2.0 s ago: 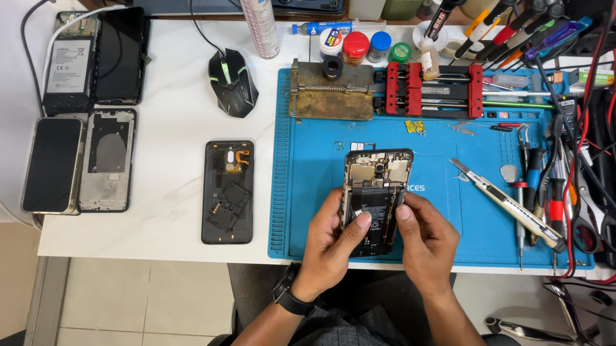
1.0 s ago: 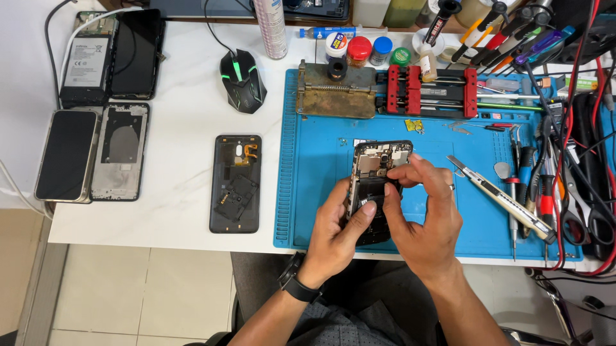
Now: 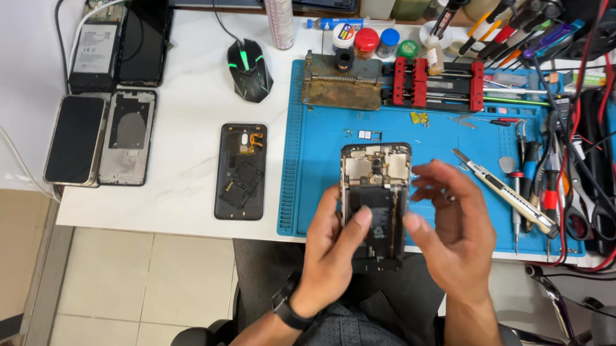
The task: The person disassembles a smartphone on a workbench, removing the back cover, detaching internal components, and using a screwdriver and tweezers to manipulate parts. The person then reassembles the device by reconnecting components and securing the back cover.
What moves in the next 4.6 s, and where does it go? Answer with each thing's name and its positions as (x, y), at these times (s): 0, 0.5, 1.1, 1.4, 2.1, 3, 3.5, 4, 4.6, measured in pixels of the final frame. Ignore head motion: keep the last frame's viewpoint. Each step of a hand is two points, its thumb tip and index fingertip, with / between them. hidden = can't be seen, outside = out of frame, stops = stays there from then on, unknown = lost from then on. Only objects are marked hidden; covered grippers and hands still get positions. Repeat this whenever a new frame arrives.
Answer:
opened smartphone with exposed battery and board: (374, 206) (387, 269) (371, 268) (364, 260) (324, 259) outside outside (292, 288) (315, 269)
left hand: (365, 212)/(369, 188) (383, 282)/(370, 266) (367, 272)/(356, 260) (352, 260)/(348, 265) (323, 263)/(318, 254) outside outside/(198, 305) (306, 303)/(282, 249) (313, 286)/(304, 233)
right hand: (412, 219)/(436, 168) (400, 302)/(410, 253) (426, 268)/(458, 234) (398, 249)/(421, 227) (351, 246)/(354, 220) outside (272, 299)/(271, 288) (337, 264)/(341, 249) (313, 268)/(330, 230)

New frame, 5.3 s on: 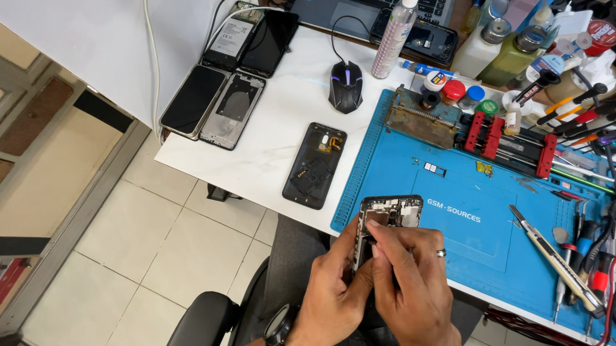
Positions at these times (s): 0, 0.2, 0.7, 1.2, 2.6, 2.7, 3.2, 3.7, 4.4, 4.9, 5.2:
opened smartphone with exposed battery and board: (385, 245) (390, 249) (402, 252) (412, 256) (412, 197) (400, 214) (397, 219) (398, 249) (415, 276) (423, 287) (433, 292)
black cleaning brush: hidden hidden hidden hidden (545, 42) (537, 36) (533, 34) (551, 44) (523, 291) (543, 311) (505, 313)
left hand: (377, 257)/(370, 211) (386, 263)/(381, 209) (416, 267)/(407, 233) (413, 263)/(410, 235) (420, 207)/(415, 180) (405, 218)/(396, 191) (403, 220)/(398, 185) (399, 254)/(395, 211) (413, 289)/(412, 246) (422, 302)/(417, 251) (428, 307)/(426, 262)
right hand: (378, 248)/(374, 224) (445, 252)/(454, 242) (410, 277)/(432, 238) (426, 284)/(430, 241) (559, 69)/(554, 68) (559, 58)/(550, 64) (553, 55)/(543, 58) (554, 55)/(557, 37) (536, 325)/(528, 279) (546, 338)/(553, 297) (515, 330)/(513, 304)

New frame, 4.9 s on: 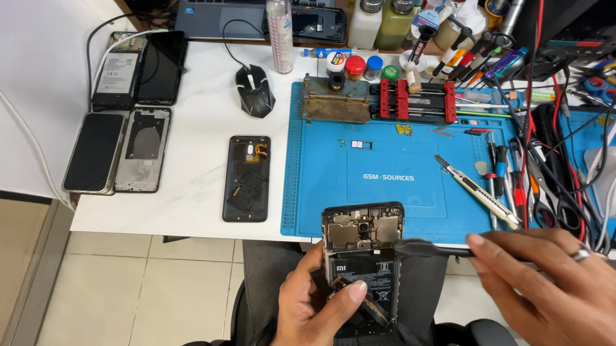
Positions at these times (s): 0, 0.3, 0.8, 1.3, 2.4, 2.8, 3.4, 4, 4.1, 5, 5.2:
opened smartphone with exposed battery and board: (362, 269) (376, 269) (368, 268) (364, 263) (357, 269) (362, 277) (366, 270) stops
black cleaning brush: (468, 252) (439, 265) (467, 259) (451, 255) (465, 264) (453, 264) (436, 260) (436, 258) (447, 253) (421, 262) (403, 263)
left hand: (362, 285)/(351, 236) (373, 286)/(365, 241) (373, 266)/(359, 240) (376, 256)/(348, 243) (370, 259)/(341, 245) (368, 265)/(346, 246) (369, 268)/(354, 232) (368, 271)/(351, 239) (368, 269)/(347, 233) (368, 271)/(352, 227) (366, 269)/(358, 235)
right hand: (478, 274)/(470, 238) (451, 277)/(441, 255) (473, 276)/(469, 247) (458, 273)/(453, 247) (471, 284)/(465, 252) (462, 288)/(451, 254) (444, 269)/(436, 256) (449, 258)/(440, 246) (454, 263)/(448, 247) (426, 267)/(417, 250) (408, 271)/(398, 256)

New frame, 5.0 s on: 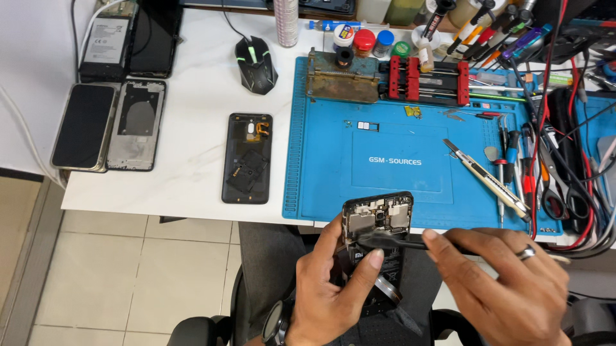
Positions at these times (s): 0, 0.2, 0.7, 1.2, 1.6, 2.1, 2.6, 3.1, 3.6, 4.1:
opened smartphone with exposed battery and board: (375, 254) (373, 253) (377, 257) (382, 256) (385, 256) (358, 244) (332, 232) (346, 245) (372, 247) (381, 254)
black cleaning brush: (431, 246) (413, 247) (416, 247) (411, 257) (413, 245) outside outside (438, 4) (418, 230) (419, 244)
left hand: (376, 254)/(359, 209) (374, 252)/(365, 217) (377, 255)/(368, 218) (380, 260)/(343, 204) (384, 255)/(354, 208) (355, 237)/(345, 198) (330, 224)/(319, 188) (345, 240)/(329, 194) (368, 243)/(352, 199) (378, 253)/(370, 217)
right hand: (436, 251)/(428, 234) (417, 254)/(407, 239) (427, 250)/(412, 236) (420, 255)/(414, 239) (413, 246)/(413, 232) outside outside (439, 22)/(442, 2) (417, 247)/(416, 224) (423, 264)/(420, 236)

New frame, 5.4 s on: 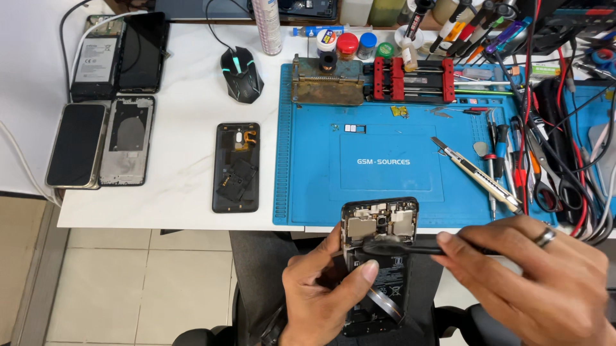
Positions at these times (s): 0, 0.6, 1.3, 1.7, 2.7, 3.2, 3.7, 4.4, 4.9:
opened smartphone with exposed battery and board: (377, 264) (368, 263) (362, 245) (361, 240) (363, 231) (365, 232) (361, 235) (368, 240) (371, 248)
black cleaning brush: (439, 250) (454, 241) (419, 294) (419, 262) (435, 259) (429, 232) (416, 240) (422, 291) (437, 277)
left hand: (374, 263)/(356, 220) (363, 263)/(340, 216) (359, 246)/(320, 190) (341, 248)/(322, 222) (367, 245)/(365, 233) (376, 249)/(374, 235) (368, 248)/(366, 234) (375, 258)/(377, 241) (373, 267)/(380, 259)
right hand: (441, 255)/(448, 240) (462, 259)/(461, 225) (373, 282)/(389, 259) (386, 258)/(406, 225) (393, 254)/(409, 220) (390, 235)/(402, 191) (388, 233)/(380, 208) (396, 273)/(389, 256) (447, 266)/(430, 254)

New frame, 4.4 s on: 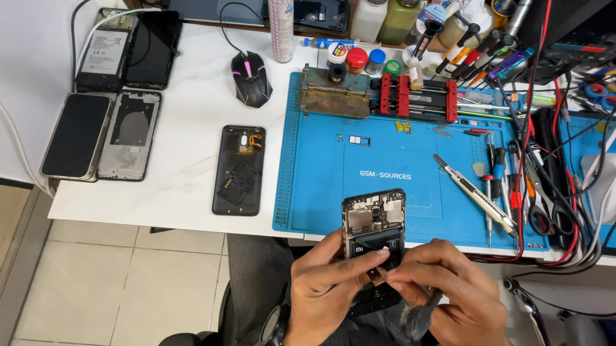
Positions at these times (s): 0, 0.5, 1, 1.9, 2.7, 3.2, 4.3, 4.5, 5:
opened smartphone with exposed battery and board: (373, 251) (378, 259) (382, 268) (392, 272) (385, 274) (384, 272) (393, 272) (394, 272) (386, 267)
black cleaning brush: (425, 306) (440, 293) (435, 287) (421, 299) (441, 280) (435, 283) (492, 269) (454, 269) (452, 275)
left hand: (380, 269)/(384, 252) (378, 278)/(387, 270) (376, 279)/(382, 271) (384, 277)/(387, 269) (380, 286)/(380, 277) (380, 285)/(376, 272) (386, 287)/(397, 283) (393, 290)/(388, 285) (383, 283)/(371, 287)
right hand: (399, 285)/(394, 268) (451, 282)/(433, 269) (427, 285)/(439, 275) (409, 308)/(437, 279) (429, 283)/(456, 263) (435, 289)/(452, 261) (480, 262)/(519, 238) (453, 271)/(478, 238) (448, 262)/(461, 254)

